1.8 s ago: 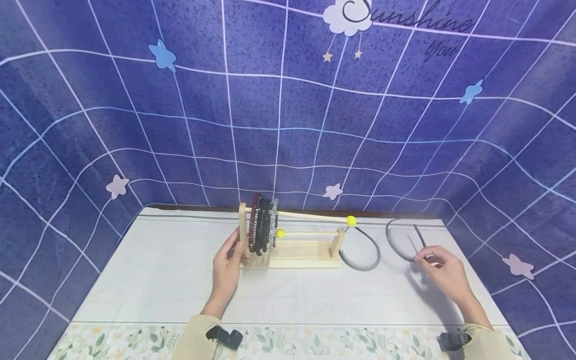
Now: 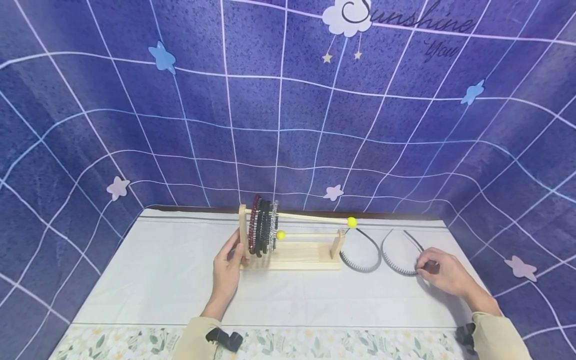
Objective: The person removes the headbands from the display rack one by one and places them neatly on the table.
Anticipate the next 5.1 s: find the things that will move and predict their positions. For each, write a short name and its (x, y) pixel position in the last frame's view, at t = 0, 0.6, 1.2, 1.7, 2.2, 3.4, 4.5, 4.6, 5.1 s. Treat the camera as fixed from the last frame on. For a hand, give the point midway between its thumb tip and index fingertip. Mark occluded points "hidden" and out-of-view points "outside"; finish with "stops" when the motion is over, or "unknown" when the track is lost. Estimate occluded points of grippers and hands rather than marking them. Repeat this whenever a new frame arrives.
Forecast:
right hand: (412, 271) (411, 269) (408, 265) (404, 261) (397, 253) (371, 246) (334, 244) (331, 243) (318, 242)

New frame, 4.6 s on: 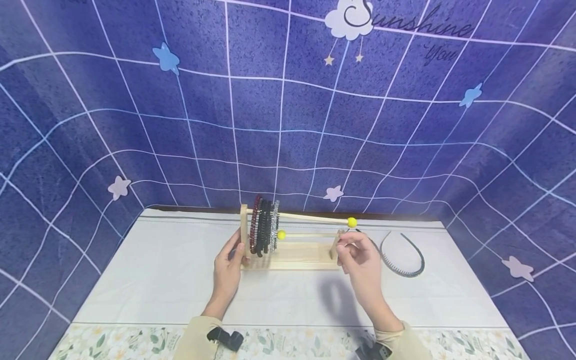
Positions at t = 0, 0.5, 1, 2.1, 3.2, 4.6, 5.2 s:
silver rhinestone headband: (275, 225) (275, 225) (275, 225) (275, 225) (275, 223) (288, 223) (293, 221)
right hand: (332, 243) (319, 241) (305, 236) (279, 233) (269, 229) (283, 223) (291, 220)

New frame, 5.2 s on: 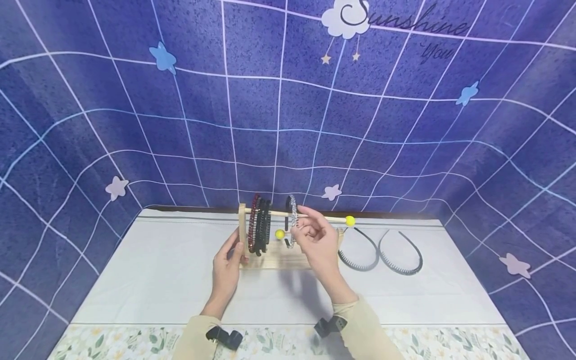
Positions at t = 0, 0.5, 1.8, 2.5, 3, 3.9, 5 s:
silver rhinestone headband: (292, 220) (297, 219) (305, 217) (316, 215) (324, 213) (341, 210) (359, 210)
right hand: (289, 219) (294, 217) (305, 215) (316, 213) (324, 211) (342, 210) (361, 208)

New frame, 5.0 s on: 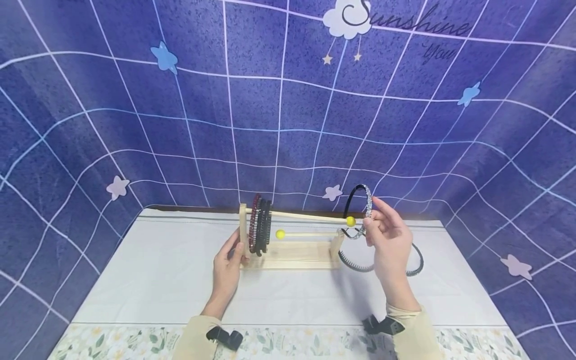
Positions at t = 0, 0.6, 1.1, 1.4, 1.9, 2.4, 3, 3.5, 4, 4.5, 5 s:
silver rhinestone headband: (360, 211) (365, 212) (373, 213) (374, 213) (380, 215) (382, 217) (388, 219) (392, 222) (399, 225) (409, 229) (419, 231)
right hand: (362, 209) (368, 210) (374, 213) (372, 216) (374, 221) (377, 223) (384, 229) (390, 234) (398, 237) (410, 240) (416, 244)

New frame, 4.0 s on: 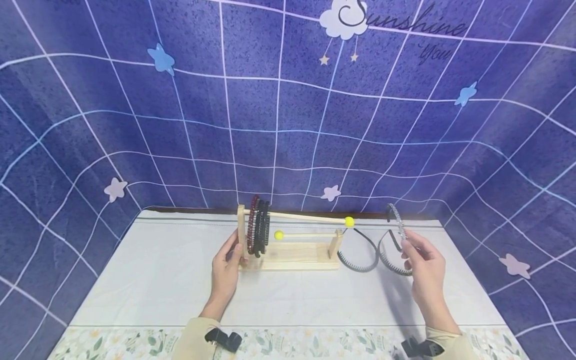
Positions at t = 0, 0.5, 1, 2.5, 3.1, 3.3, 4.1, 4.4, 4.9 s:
silver rhinestone headband: (397, 225) (408, 228) (417, 231) (436, 246) (441, 251) (441, 255) (443, 259) stops
right hand: (397, 237) (409, 240) (414, 243) (439, 262) (447, 271) (447, 274) (450, 279) stops

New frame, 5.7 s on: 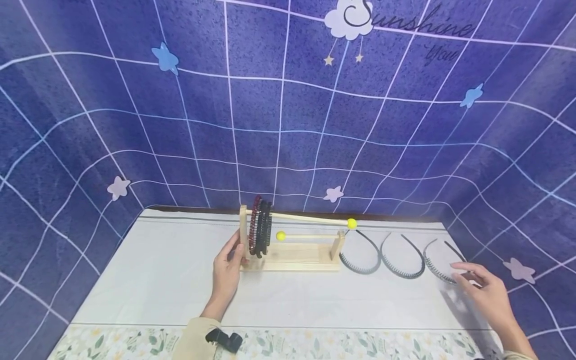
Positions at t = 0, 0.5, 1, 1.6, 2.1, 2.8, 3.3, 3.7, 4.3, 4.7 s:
right hand: (447, 271) (431, 263) (423, 258) (406, 254) (378, 251) (333, 252) (312, 250) (299, 246) (284, 240) (275, 235)

